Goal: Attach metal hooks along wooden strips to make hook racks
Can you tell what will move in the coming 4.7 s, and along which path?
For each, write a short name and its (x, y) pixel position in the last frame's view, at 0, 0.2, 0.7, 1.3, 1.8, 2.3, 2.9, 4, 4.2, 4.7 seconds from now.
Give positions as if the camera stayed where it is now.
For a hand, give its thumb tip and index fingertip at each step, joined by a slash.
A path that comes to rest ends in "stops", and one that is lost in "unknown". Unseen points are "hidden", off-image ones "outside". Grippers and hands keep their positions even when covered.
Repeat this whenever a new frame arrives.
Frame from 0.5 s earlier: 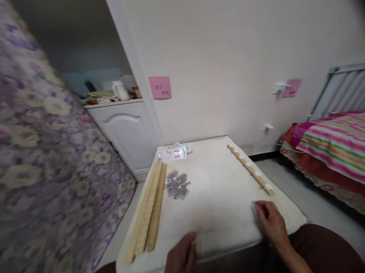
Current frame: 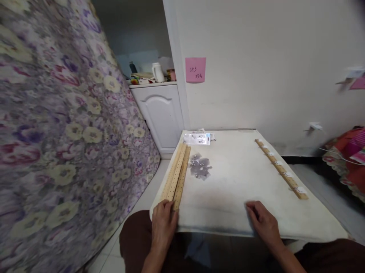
perforated wooden strip: (183, 175) (183, 175) (183, 174) (185, 175) (194, 173) (233, 204) (232, 196) stops
left hand: (174, 209)/(173, 203) (174, 212)/(174, 204) (180, 211)/(181, 207) (183, 200)/(182, 192) (196, 204)/(189, 190) (189, 206)/(188, 197) (192, 190)/(192, 180) (190, 197)/(187, 186) stops
right hand: (249, 209)/(247, 207) (249, 210)/(247, 208) (248, 211)/(246, 209) (218, 200)/(216, 197) (202, 197)/(198, 192) (276, 221)/(264, 215) (273, 210)/(264, 201) (274, 204)/(270, 196) (274, 202)/(270, 195) (273, 201)/(269, 193)

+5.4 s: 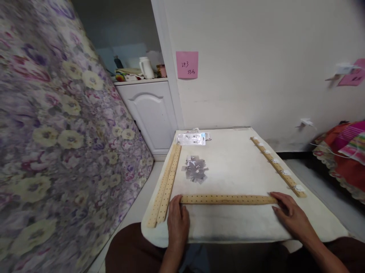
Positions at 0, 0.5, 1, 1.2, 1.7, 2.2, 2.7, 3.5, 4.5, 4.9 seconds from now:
metal hook with clear adhesive pad: hidden hidden hidden hidden hidden (192, 173) (196, 172) (191, 205) (195, 213) (192, 215)
left hand: (183, 207)/(182, 196) (182, 208)/(181, 196) (182, 208)/(179, 196) (182, 208)/(180, 197) (181, 208)/(181, 198) (182, 209)/(182, 199) (182, 209)/(182, 199) (189, 211)/(191, 208) (190, 213)/(191, 209) (189, 215)/(188, 211)
right hand: (275, 206)/(271, 194) (276, 207)/(271, 195) (247, 188)/(244, 185) (208, 183)/(205, 182) (194, 178)/(193, 180) (195, 176)/(193, 177) (196, 170)/(198, 172) (192, 199)/(196, 204) (199, 215)/(201, 216) (199, 215)/(198, 211)

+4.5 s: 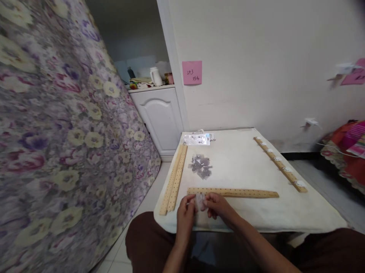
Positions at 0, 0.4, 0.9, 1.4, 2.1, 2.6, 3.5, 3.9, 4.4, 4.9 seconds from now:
metal hook with clear adhesive pad: (200, 201) (198, 203) (194, 198) (191, 192) (191, 190) stops
left hand: (196, 200)/(197, 198) (195, 202)/(194, 200) (194, 202)/(190, 198) (191, 201)/(189, 195) (189, 194)/(190, 194) (189, 194)/(190, 195) (189, 194)/(190, 193) (189, 195)/(192, 194) stops
right hand: (203, 202)/(206, 204) (204, 203)/(203, 201) (201, 192)/(198, 191) (196, 184)/(191, 185) (195, 184)/(192, 184) (196, 185)/(192, 183) (197, 184)/(192, 183) (197, 184)/(192, 183) (197, 190)/(192, 184) (197, 191)/(193, 185)

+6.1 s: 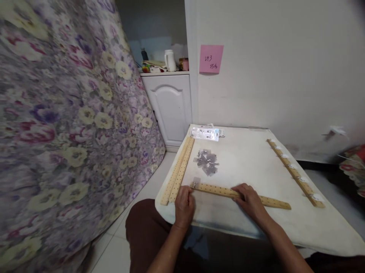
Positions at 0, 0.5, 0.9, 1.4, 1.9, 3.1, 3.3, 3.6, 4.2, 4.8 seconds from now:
metal hook with clear adhesive pad: hidden hidden hidden (212, 168) (221, 168) (218, 181) (206, 182) stops
left hand: (188, 195)/(193, 194) (192, 197)/(197, 196) (192, 197)/(198, 194) (193, 195)/(198, 194) (193, 195)/(198, 194) (197, 200)/(202, 197) (199, 199)/(203, 196) (199, 196)/(200, 190) (197, 200)/(201, 188) (197, 201)/(201, 188)
right hand: (236, 198)/(232, 191) (231, 198)/(227, 190) (228, 196)/(225, 189) (221, 173)/(216, 169) (227, 167)/(227, 170) (221, 176)/(221, 177) (209, 178)/(208, 179) (207, 178)/(205, 179) stops

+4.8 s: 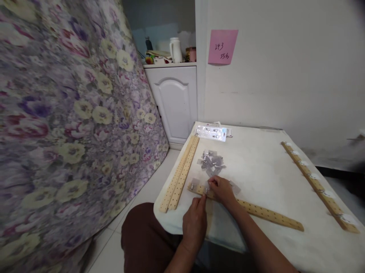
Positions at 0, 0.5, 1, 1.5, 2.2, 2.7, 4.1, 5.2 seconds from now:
left hand: (200, 210)/(205, 195) (201, 209)/(206, 195) (201, 209)/(206, 194) (201, 209)/(206, 195) (201, 209)/(205, 195) (201, 209)/(206, 195) (201, 210)/(205, 198) (202, 210)/(208, 206)
right hand: (211, 183)/(209, 184) (211, 183)/(209, 184) (211, 183)/(208, 184) (211, 183)/(208, 184) (211, 183)/(208, 184) (209, 184)/(208, 184) (222, 182)/(219, 181) (238, 184)/(235, 179)

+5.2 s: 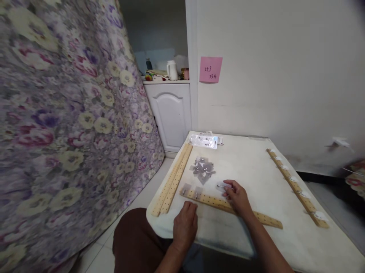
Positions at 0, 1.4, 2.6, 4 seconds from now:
metal hook with clear adhesive pad: (221, 187) (210, 197) stops
left hand: (193, 213)/(199, 209) (202, 217)/(207, 203) (202, 216)/(208, 202) (199, 218)/(204, 205)
right hand: (225, 187)/(223, 183) (213, 191)/(207, 190) (209, 196)/(207, 190) (212, 177)/(207, 176)

